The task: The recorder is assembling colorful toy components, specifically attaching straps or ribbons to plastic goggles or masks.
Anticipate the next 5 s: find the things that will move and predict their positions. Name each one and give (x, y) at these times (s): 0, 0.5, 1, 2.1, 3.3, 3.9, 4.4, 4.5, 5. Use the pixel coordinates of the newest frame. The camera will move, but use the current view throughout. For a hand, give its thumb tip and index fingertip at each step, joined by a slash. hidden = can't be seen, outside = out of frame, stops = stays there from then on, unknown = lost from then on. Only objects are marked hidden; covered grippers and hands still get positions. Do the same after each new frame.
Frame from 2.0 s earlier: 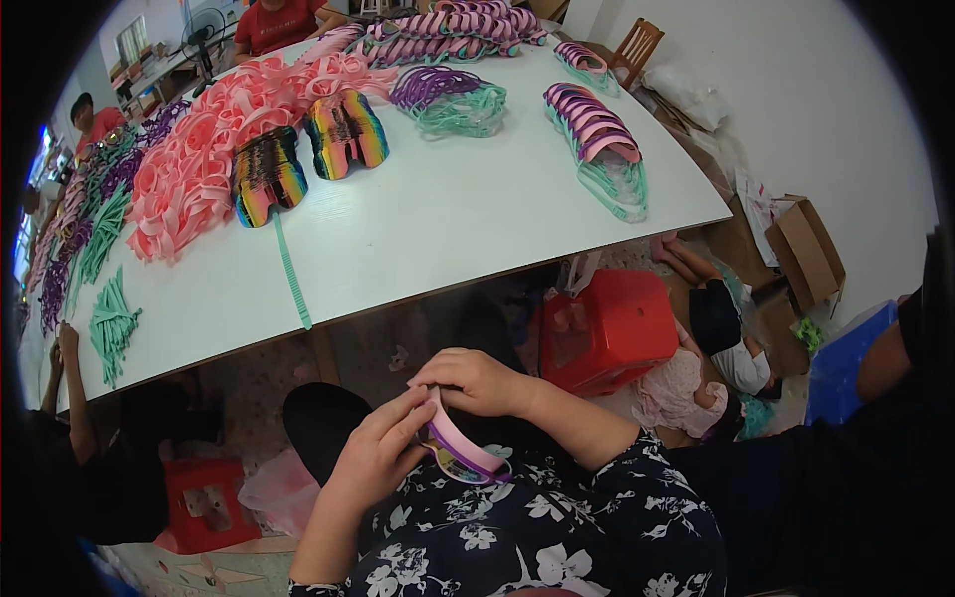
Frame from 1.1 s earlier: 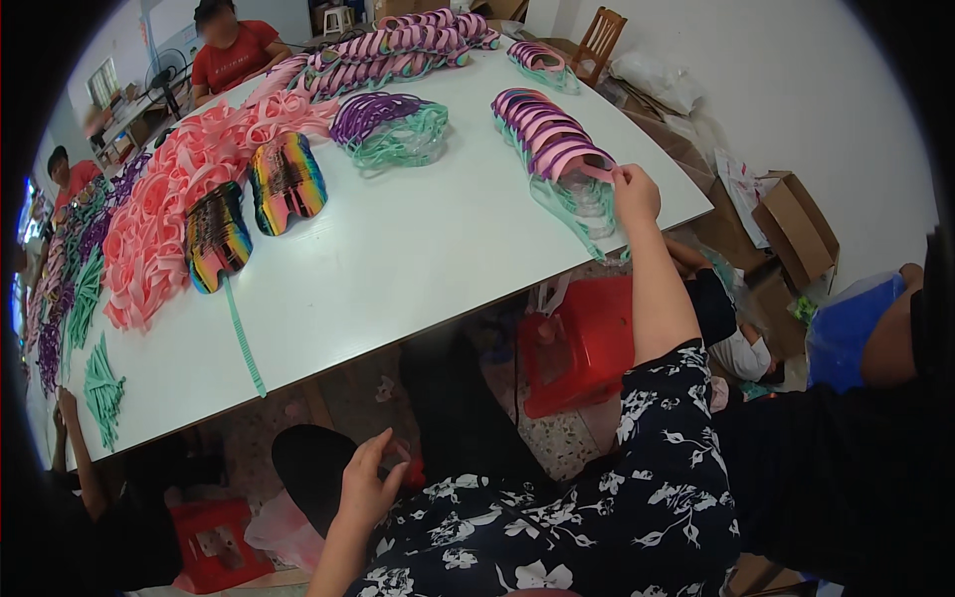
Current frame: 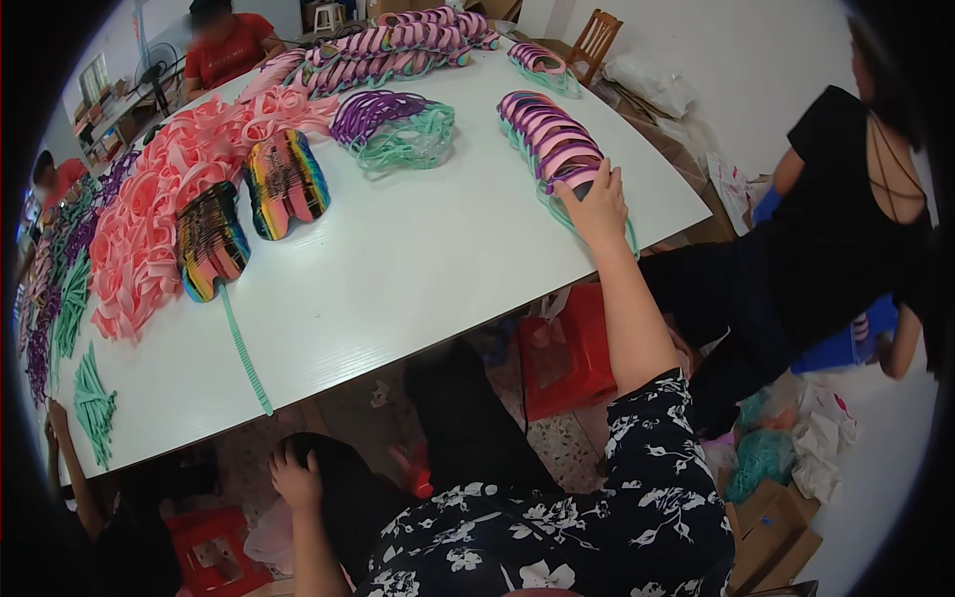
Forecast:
pink and purple goggles with green strap: (577, 176) (571, 170) (555, 140) (565, 160) stops
right hand: (560, 187)/(614, 160) (552, 176)/(607, 151) (532, 151)/(587, 130) (447, 201)/(443, 195) (458, 194)/(454, 188) stops

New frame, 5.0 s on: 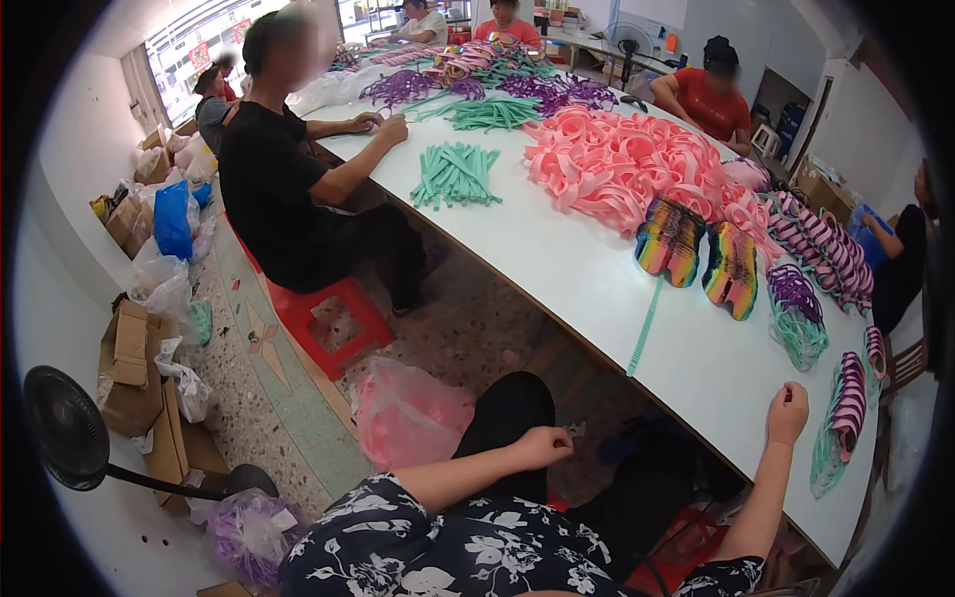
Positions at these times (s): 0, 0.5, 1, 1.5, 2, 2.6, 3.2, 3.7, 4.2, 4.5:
left hand: (567, 456)/(567, 448) outside outside outside outside (656, 544)/(675, 533) outside/(699, 574) outside (708, 520)/(701, 516) (646, 347)/(655, 325)

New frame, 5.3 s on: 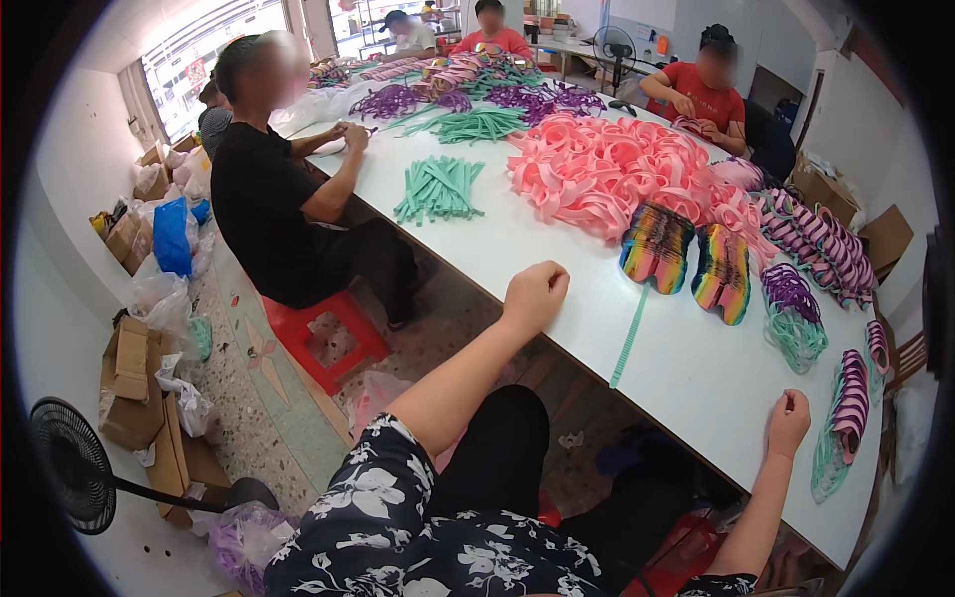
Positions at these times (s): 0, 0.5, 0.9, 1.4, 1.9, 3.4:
left hand: (564, 279)/(561, 276) (572, 292)/(567, 293) (573, 296)/(565, 299) (573, 301)/(569, 303) (575, 302)/(569, 304) (539, 283)/(536, 277)

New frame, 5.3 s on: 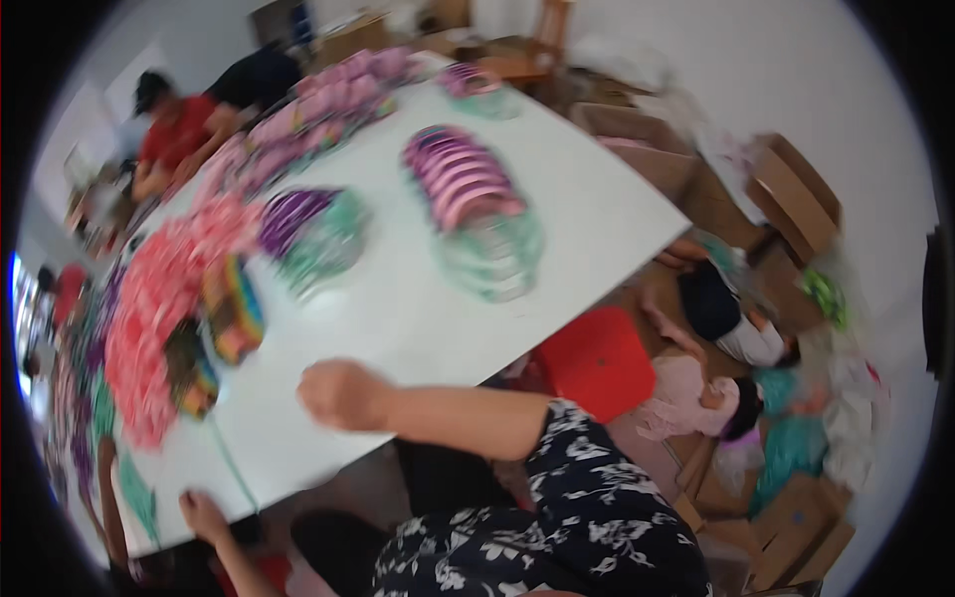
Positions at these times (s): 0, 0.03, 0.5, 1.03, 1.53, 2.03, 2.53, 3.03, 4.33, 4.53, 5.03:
rainbow mirrored goggle lens: hidden hidden hidden (253, 326) (252, 344) (291, 396) (303, 433) (318, 527) (340, 530) stops
pink silicone goggle frame: hidden hidden hidden hidden hidden hidden (137, 442) (239, 543) (318, 537) (320, 537) (327, 547)
left hand: (192, 490)/(189, 489) (193, 489)/(190, 488) (201, 480)/(202, 480) (205, 480)/(205, 480) (178, 454)/(178, 455) (138, 399)/(138, 408) (118, 434)/(126, 432) (201, 512)/(213, 537) (299, 532)/(307, 521) (298, 530)/(309, 521) (306, 537)/(310, 528)
right hand: (317, 412)/(318, 401) (318, 406)/(321, 397) (311, 374)/(306, 371) (264, 329)/(247, 308) (265, 350)/(250, 325) (300, 408)/(290, 377) (311, 447)/(299, 415) (333, 540)/(312, 520) (359, 536)/(344, 518) stops

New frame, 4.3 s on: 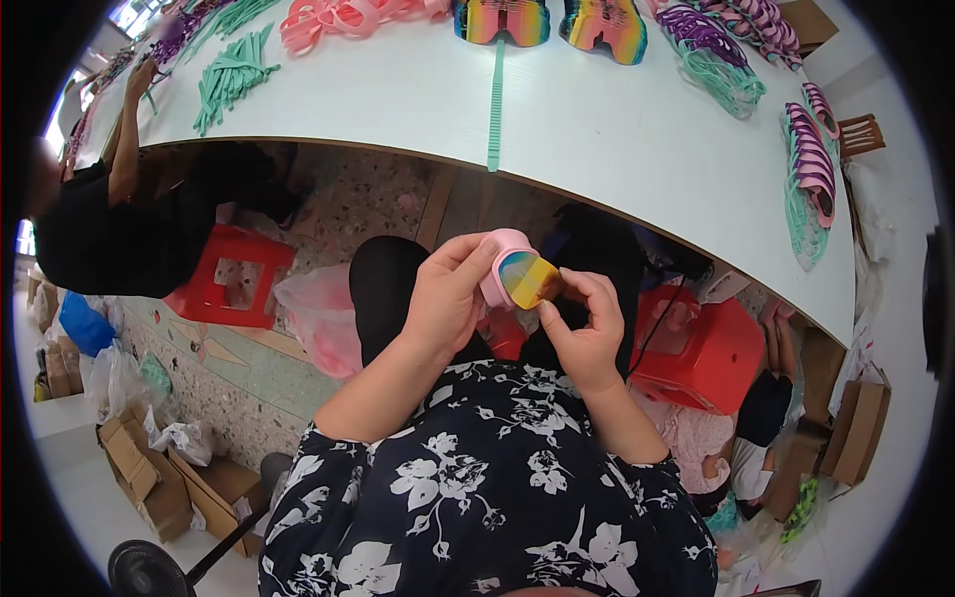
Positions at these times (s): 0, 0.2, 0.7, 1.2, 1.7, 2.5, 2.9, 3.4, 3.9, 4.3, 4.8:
rainbow mirrored goggle lens: (533, 281) (532, 282) (529, 289) (519, 293) (525, 292) (548, 272) (530, 277) (504, 309) (500, 305) (499, 310) (499, 323)
pink silicone goggle frame: (503, 267) (503, 269) (506, 288) (502, 290) (505, 290) (514, 278) (501, 272) (486, 308) (481, 302) (486, 303) (483, 319)
left hand: (490, 242)/(503, 239) (489, 240)/(504, 241) (495, 256)/(506, 250) (483, 287)/(501, 257) (490, 287)/(503, 259) (515, 303)/(515, 254) (499, 294)/(504, 260) (504, 346)/(501, 272) (504, 345)/(502, 277) (496, 347)/(504, 271) (500, 364)/(506, 297)
right hand: (544, 304)/(564, 273) (545, 306)/(566, 275) (542, 311)/(557, 279) (532, 313)/(547, 282) (536, 314)/(551, 285) (550, 309)/(560, 284) (535, 311)/(548, 281) (521, 333)/(531, 301) (516, 330)/(525, 299) (513, 333)/(525, 310) (515, 342)/(528, 314)

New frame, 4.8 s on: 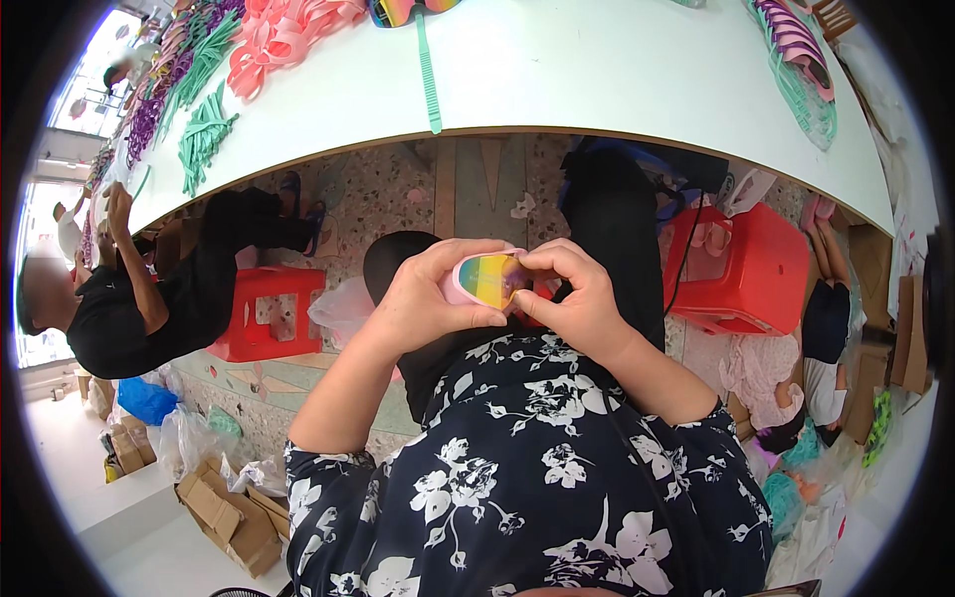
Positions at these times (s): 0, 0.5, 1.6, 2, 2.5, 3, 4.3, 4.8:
rainbow mirrored goggle lens: (495, 281) (495, 298) (485, 271) (477, 275) (475, 286) (516, 295) (519, 269) (522, 256)
pink silicone goggle frame: (477, 281) (491, 302) (491, 293) (485, 297) (485, 301) (513, 301) (524, 277) (530, 264)
left hand: (504, 323)/(497, 253) (492, 341)/(488, 264) (486, 295)/(482, 247) (478, 305)/(476, 255) (481, 310)/(458, 267) (507, 323)/(492, 266) (497, 282)/(478, 254) (509, 279)/(483, 250)
right hand: (519, 297)/(523, 264) (532, 286)/(517, 262) (515, 320)/(508, 256) (511, 330)/(497, 264) (508, 326)/(480, 254) (542, 309)/(510, 263) (589, 284)/(561, 252) (572, 283)/(559, 239)

